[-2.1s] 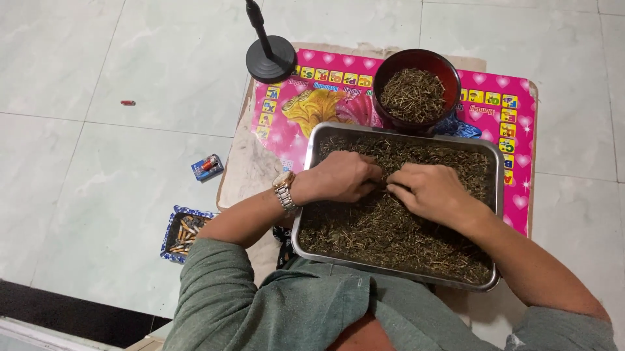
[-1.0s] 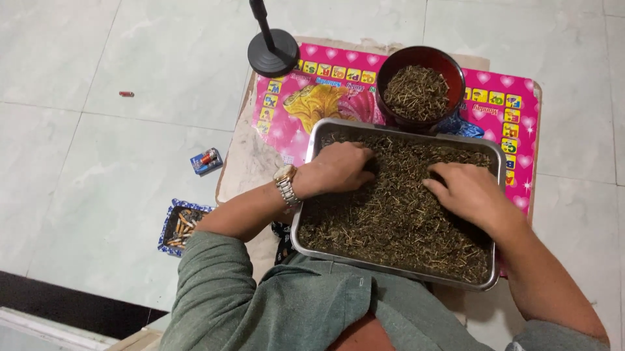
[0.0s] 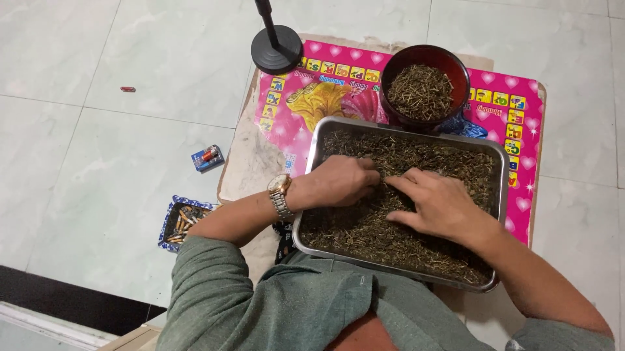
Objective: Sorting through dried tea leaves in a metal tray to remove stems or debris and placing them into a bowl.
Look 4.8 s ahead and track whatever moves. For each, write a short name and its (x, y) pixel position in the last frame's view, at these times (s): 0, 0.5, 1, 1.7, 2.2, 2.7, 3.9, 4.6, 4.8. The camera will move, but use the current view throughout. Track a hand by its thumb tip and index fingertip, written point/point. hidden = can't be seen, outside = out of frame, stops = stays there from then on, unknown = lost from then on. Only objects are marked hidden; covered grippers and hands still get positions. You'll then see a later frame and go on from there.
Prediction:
left hand: (363, 190)/(374, 181) (352, 205)/(375, 173) (375, 169)/(379, 161) (380, 161)/(379, 158) (379, 166)/(378, 164) (376, 171)/(375, 166) (378, 184)/(375, 171) (373, 177)/(370, 170) (368, 173)/(367, 170)
right hand: (389, 213)/(390, 180) (412, 229)/(394, 175) (405, 185)/(404, 155) (402, 163)/(399, 159) (406, 161)/(400, 159) (431, 119)/(433, 119) (410, 154)/(407, 150) (412, 165)/(413, 163) (408, 165)/(406, 164)

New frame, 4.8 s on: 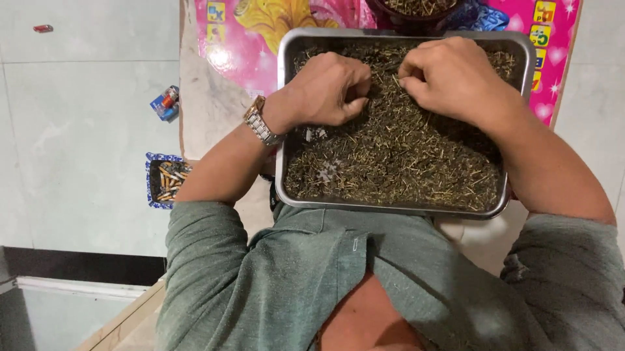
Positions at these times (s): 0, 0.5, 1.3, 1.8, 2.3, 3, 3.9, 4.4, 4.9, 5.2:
metal tray of dried tea leaves: (400, 122) (400, 122) (400, 122) (400, 122) (400, 122) (400, 122) (400, 122) (397, 129) (397, 137) (398, 139)
left hand: (356, 102)/(354, 98) (361, 101)/(356, 95) (369, 97)/(367, 81) (353, 90)/(350, 92) (344, 64)/(353, 64) (361, 88)/(360, 79) (405, 1)/outside (358, 22)/(343, 10) (355, 37)/(340, 30) (357, 94)/(354, 85)
right hand: (405, 81)/(403, 80) (397, 92)/(400, 90) (393, 93)/(391, 66) (418, 87)/(413, 80) (387, 80)/(386, 70) (387, 89)/(384, 79) outside (414, 28)/(412, 5) (415, 32)/(413, 14) (400, 96)/(403, 79)

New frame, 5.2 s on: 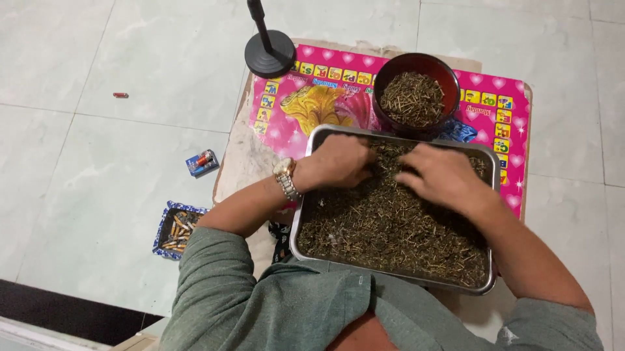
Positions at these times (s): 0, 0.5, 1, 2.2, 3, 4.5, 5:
left hand: (366, 172)/(364, 165) (354, 201)/(361, 184) (372, 192)/(376, 187) (370, 196)/(369, 193) (398, 188)/(405, 155) (351, 212)/(352, 211) (359, 206)/(358, 207)
right hand: (399, 176)/(402, 165) (417, 193)/(414, 176) (412, 190)/(406, 182) (406, 200)/(402, 190) (387, 188)/(388, 174) (392, 197)/(394, 199) (389, 198)/(389, 197)

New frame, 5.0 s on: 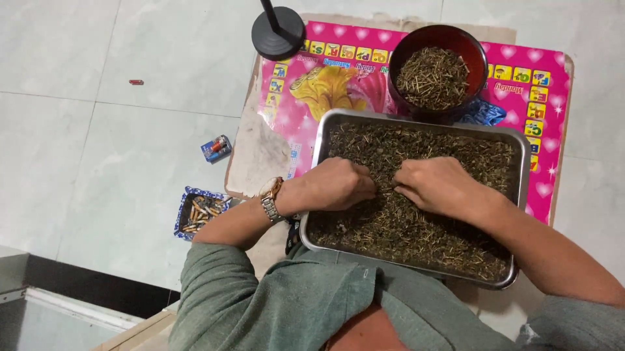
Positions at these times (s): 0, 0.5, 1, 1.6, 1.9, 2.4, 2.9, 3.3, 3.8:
left hand: (369, 197)/(369, 198) (409, 107)/(407, 107) (368, 151)/(370, 150) (360, 186)/(365, 183) (365, 180)/(364, 175) (373, 171)/(373, 169) (419, 68)/(427, 71) (363, 191)/(369, 184) (365, 177)/(365, 177)
right hand: (402, 188)/(402, 187) (393, 203)/(396, 190) (422, 181)/(413, 175) (404, 180)/(405, 172) (415, 183)/(414, 169) (416, 189)/(415, 172) (420, 184)/(416, 162) (427, 185)/(425, 170) (423, 183)/(424, 176)

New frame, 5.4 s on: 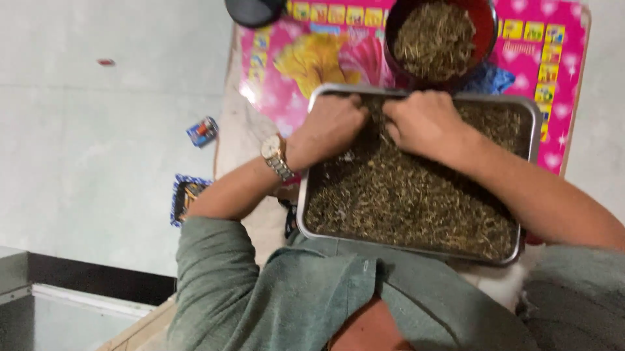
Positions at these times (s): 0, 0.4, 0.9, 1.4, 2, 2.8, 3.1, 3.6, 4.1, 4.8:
left hand: (354, 119)/(357, 121) (369, 133)/(370, 133) (411, 89)/(408, 90) (354, 145)/(356, 143) (349, 171)/(359, 161) (374, 112)/(366, 119) (383, 106)/(368, 114) (369, 153)/(363, 153) (398, 89)/(395, 93) (346, 180)/(341, 179)
right hand: (394, 130)/(395, 121) (418, 155)/(420, 141) (460, 145)/(463, 134) unknown

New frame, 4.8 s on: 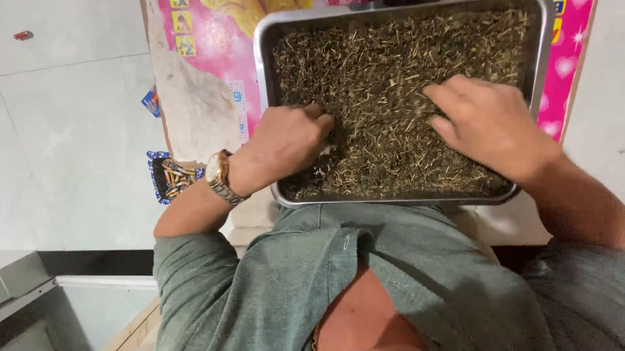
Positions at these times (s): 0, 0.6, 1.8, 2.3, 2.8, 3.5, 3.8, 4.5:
left hand: (320, 132)/(313, 132) (307, 131)/(321, 139) (329, 70)/(318, 90) (333, 37)/(333, 46) (330, 55)/(325, 55) (339, 75)/(332, 86) (327, 79)/(326, 81) (334, 81)/(331, 74)
right hand: (430, 120)/(425, 89) (418, 125)/(416, 121) (415, 82)/(401, 74) (413, 74)/(426, 71) unknown

